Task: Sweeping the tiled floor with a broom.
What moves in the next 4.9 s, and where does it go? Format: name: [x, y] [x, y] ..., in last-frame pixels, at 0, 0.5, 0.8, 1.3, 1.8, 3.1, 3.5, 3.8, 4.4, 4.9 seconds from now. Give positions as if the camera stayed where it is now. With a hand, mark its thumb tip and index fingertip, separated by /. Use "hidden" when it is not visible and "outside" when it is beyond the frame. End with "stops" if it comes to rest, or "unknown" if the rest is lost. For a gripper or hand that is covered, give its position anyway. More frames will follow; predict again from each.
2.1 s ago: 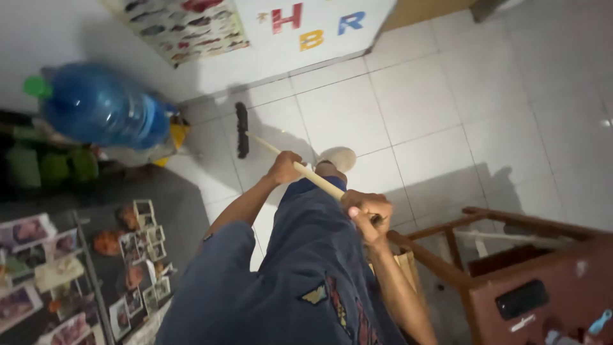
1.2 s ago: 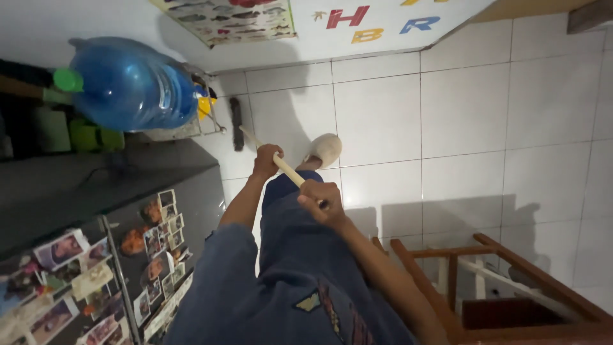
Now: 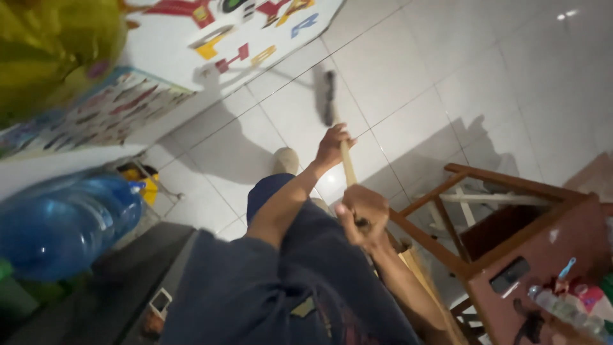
broom with wooden handle and black bristles: [338, 125] [262, 165] [267, 164] [374, 101] [449, 89] [478, 74] [525, 53] [529, 22] outside [517, 1]
left hand: [358, 140]/[348, 140] [277, 170]/[268, 174] [273, 157]/[255, 153] [378, 111]/[371, 103] [442, 103]/[435, 101] [446, 97]/[444, 96] [487, 86]/[485, 84] [492, 64]/[488, 62] [448, 36]/[445, 33] [481, 42]/[475, 42]
right hand: [340, 200]/[356, 222] [319, 224]/[346, 226] [312, 176]/[322, 187] [476, 114]/[474, 136] [519, 125]/[511, 145] [540, 100]/[552, 121] [532, 76]/[546, 90] [598, 61]/[589, 88] [559, 28]/[541, 51] [549, 27]/[550, 45]

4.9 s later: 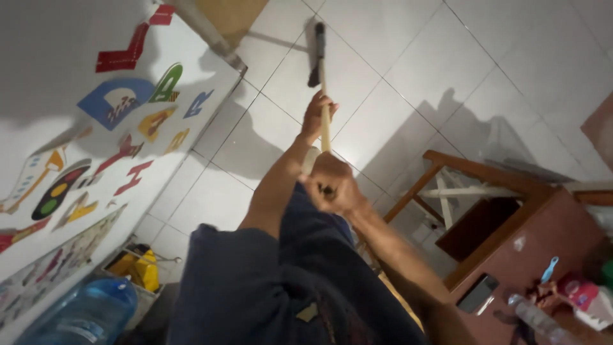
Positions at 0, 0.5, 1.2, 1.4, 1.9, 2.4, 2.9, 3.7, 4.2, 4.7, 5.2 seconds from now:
broom with wooden handle and black bristles: [324, 91] [280, 192] [321, 165] [343, 137] [352, 108] [320, 31] outside outside outside outside outside
left hand: [339, 103]/[332, 106] [298, 186]/[289, 191] [325, 154]/[323, 152] [342, 131]/[341, 130] [357, 115]/[352, 110] [335, 53]/[334, 54] [380, 29]/[378, 29] [380, 2]/outside [436, 16]/[428, 12] outside outside
right hand: [307, 174]/[318, 189] [320, 281]/[347, 280] [340, 219]/[345, 228] [322, 219]/[330, 225] [343, 213]/[357, 228] [370, 74]/[379, 97] outside/[408, 5] outside outside outside outside

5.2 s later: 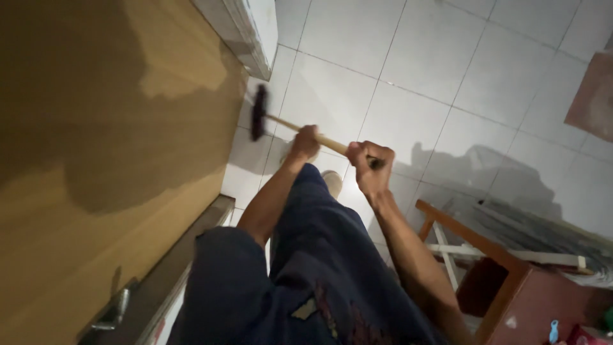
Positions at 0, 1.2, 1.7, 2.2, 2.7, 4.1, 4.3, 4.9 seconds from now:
broom with wooden handle and black bristles: [298, 129] [404, 126] [365, 266] [279, 286] [303, 255] [402, 229] [401, 238] [455, 189]
left hand: [321, 135]/[318, 132] [393, 144]/[392, 140] [353, 307]/[349, 287] [299, 325]/[290, 310] [336, 279]/[321, 264] [419, 264]/[416, 242] [428, 257]/[425, 237] [472, 236]/[468, 224]
right hand: [354, 143]/[357, 166] [355, 151]/[360, 168] outside/[369, 341] [287, 269]/[289, 256] [299, 232]/[294, 228] [370, 220]/[368, 217] [372, 224]/[368, 220] [416, 174]/[412, 171]

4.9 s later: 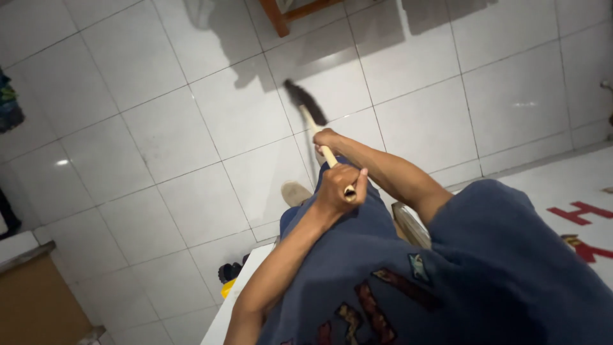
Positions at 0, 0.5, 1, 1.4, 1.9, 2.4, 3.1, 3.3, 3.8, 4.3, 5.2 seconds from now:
broom with wooden handle and black bristles: [317, 132] [299, 151] [373, 144] [350, 128] [307, 107] [305, 103] [295, 59] [288, 37] outside [317, 117] [323, 161]
left hand: [363, 172]/[352, 187] [390, 199]/[376, 206] [360, 178]/[344, 185] [357, 166]/[342, 175] [371, 154]/[361, 157] [355, 161]/[340, 166] [335, 69]/[323, 86] [348, 33]/[335, 47] outside [355, 78]/[337, 72] [333, 139]/[326, 147]
right hand: [315, 138]/[314, 143] [302, 153]/[302, 157] [368, 143]/[368, 146] [343, 134]/[343, 135] [311, 120]/[313, 121] [311, 114]/[314, 118] [300, 83]/[302, 86] [293, 61]/[298, 62] [308, 13]/[322, 28] [365, 133]/[332, 131] [342, 110]/[351, 87]

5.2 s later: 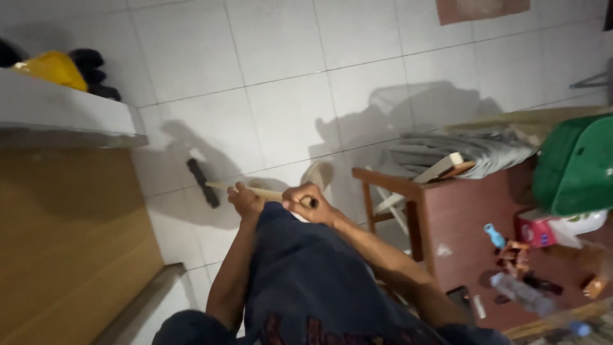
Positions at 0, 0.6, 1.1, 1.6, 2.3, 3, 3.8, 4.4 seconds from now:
broom with wooden handle and black bristles: [235, 189] [348, 126] [380, 115] [294, 107] [241, 66] [297, 39] [172, 25] [301, 20]
left hand: [261, 191]/[251, 185] [365, 130]/[363, 131] [387, 112]/[380, 109] [326, 114]/[317, 111] [274, 84]/[272, 84] [328, 54]/[325, 57] [218, 53]/[202, 47] [331, 46]/[333, 48]
right hand: [283, 203]/[305, 207] [396, 141]/[409, 147] [366, 161]/[375, 161] [355, 159]/[380, 161] [278, 51]/[294, 64] [257, 63]/[273, 64] [214, 3]/[243, 20] outside

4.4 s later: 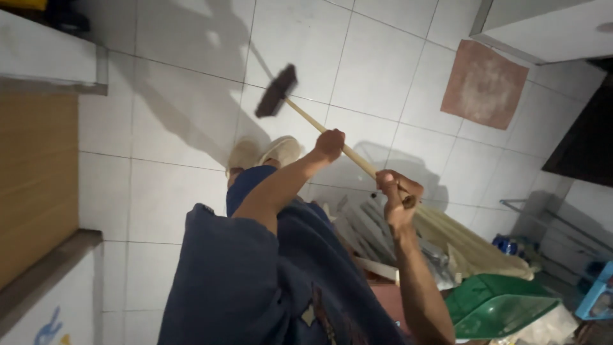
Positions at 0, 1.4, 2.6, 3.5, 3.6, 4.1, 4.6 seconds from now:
broom with wooden handle and black bristles: [323, 130] [227, 27] [281, 15] outside outside outside outside
left hand: [338, 142]/[339, 143] [265, 75]/[263, 59] [306, 47]/[301, 55] outside outside [361, 9]/[347, 11] [396, 42]/[392, 33]
right hand: [388, 174]/[377, 181] [269, 97]/[302, 114] [231, 14]/[224, 4] outside outside outside outside

